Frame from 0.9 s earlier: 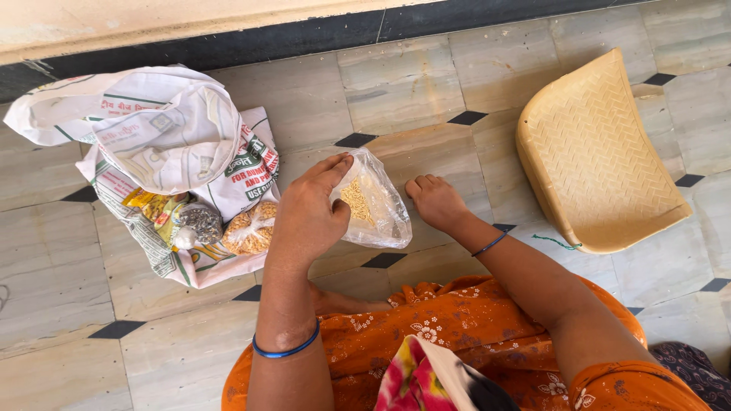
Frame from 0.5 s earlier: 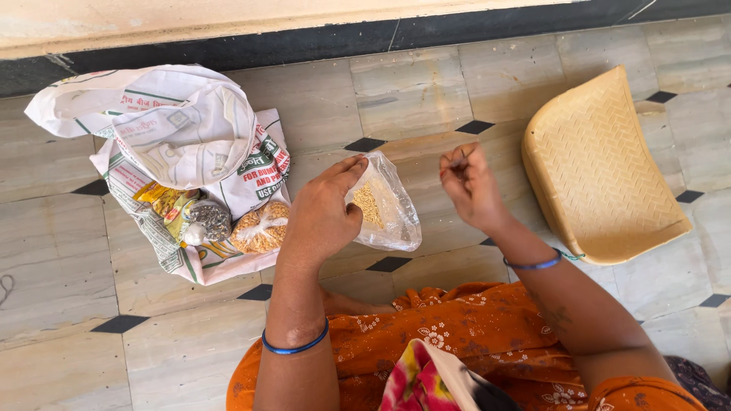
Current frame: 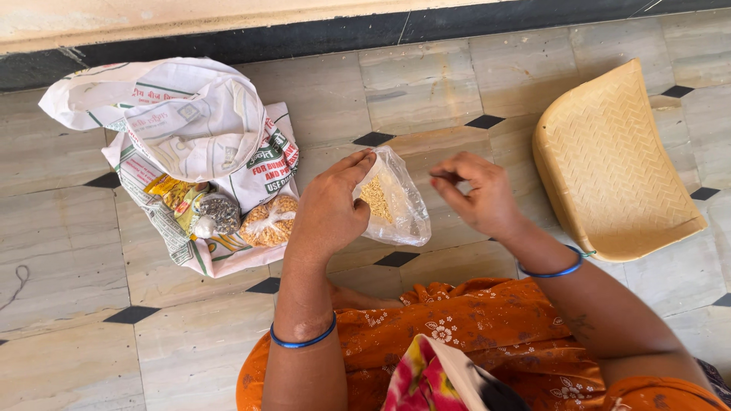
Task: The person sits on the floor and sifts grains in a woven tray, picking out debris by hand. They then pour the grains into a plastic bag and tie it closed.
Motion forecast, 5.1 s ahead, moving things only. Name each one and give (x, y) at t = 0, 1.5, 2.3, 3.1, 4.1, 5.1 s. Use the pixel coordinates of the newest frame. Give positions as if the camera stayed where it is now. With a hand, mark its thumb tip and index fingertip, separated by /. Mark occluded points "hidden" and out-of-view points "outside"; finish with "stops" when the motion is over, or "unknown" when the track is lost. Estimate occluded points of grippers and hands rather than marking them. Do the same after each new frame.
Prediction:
clear plastic bag of pale grains: (389, 200) (390, 200) (381, 216) (381, 213) (394, 224) (379, 238)
left hand: (356, 203)/(374, 154) (359, 191)/(378, 158) (362, 196)/(354, 196) (376, 214)/(358, 207) (377, 213)/(380, 188) (376, 185)/(379, 195)
right hand: (433, 189)/(432, 182) (398, 227)/(391, 213) (411, 224)/(407, 203) (400, 225)/(393, 199) (410, 217)/(422, 226) (392, 236)/(403, 253)

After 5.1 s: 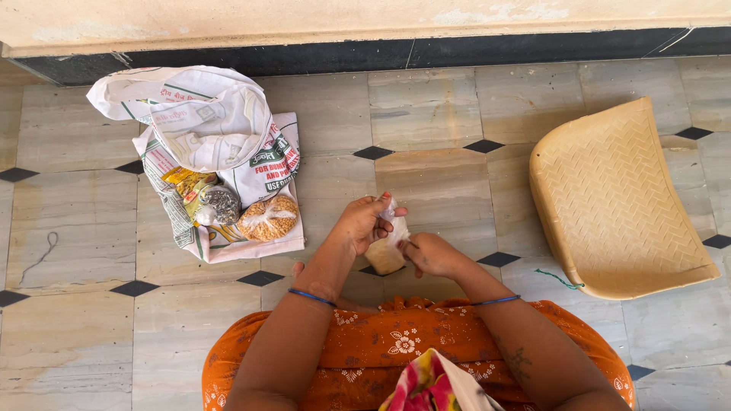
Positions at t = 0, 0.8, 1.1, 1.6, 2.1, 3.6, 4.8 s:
clear plastic bag of pale grains: (387, 244) (391, 240) (392, 239) (398, 231) (408, 223) (403, 228) (411, 225)
left hand: (388, 194)/(391, 204) (405, 230)/(407, 222) (406, 227)/(401, 216) (408, 228)/(404, 216) (406, 225)/(399, 210) (407, 220)/(407, 216) (414, 224)/(410, 211)
right hand: (400, 244)/(410, 262) (410, 218)/(408, 213) (414, 212)/(406, 206) (416, 209)/(412, 207) (415, 205)/(411, 203) (410, 221)/(409, 198) (417, 209)/(419, 203)

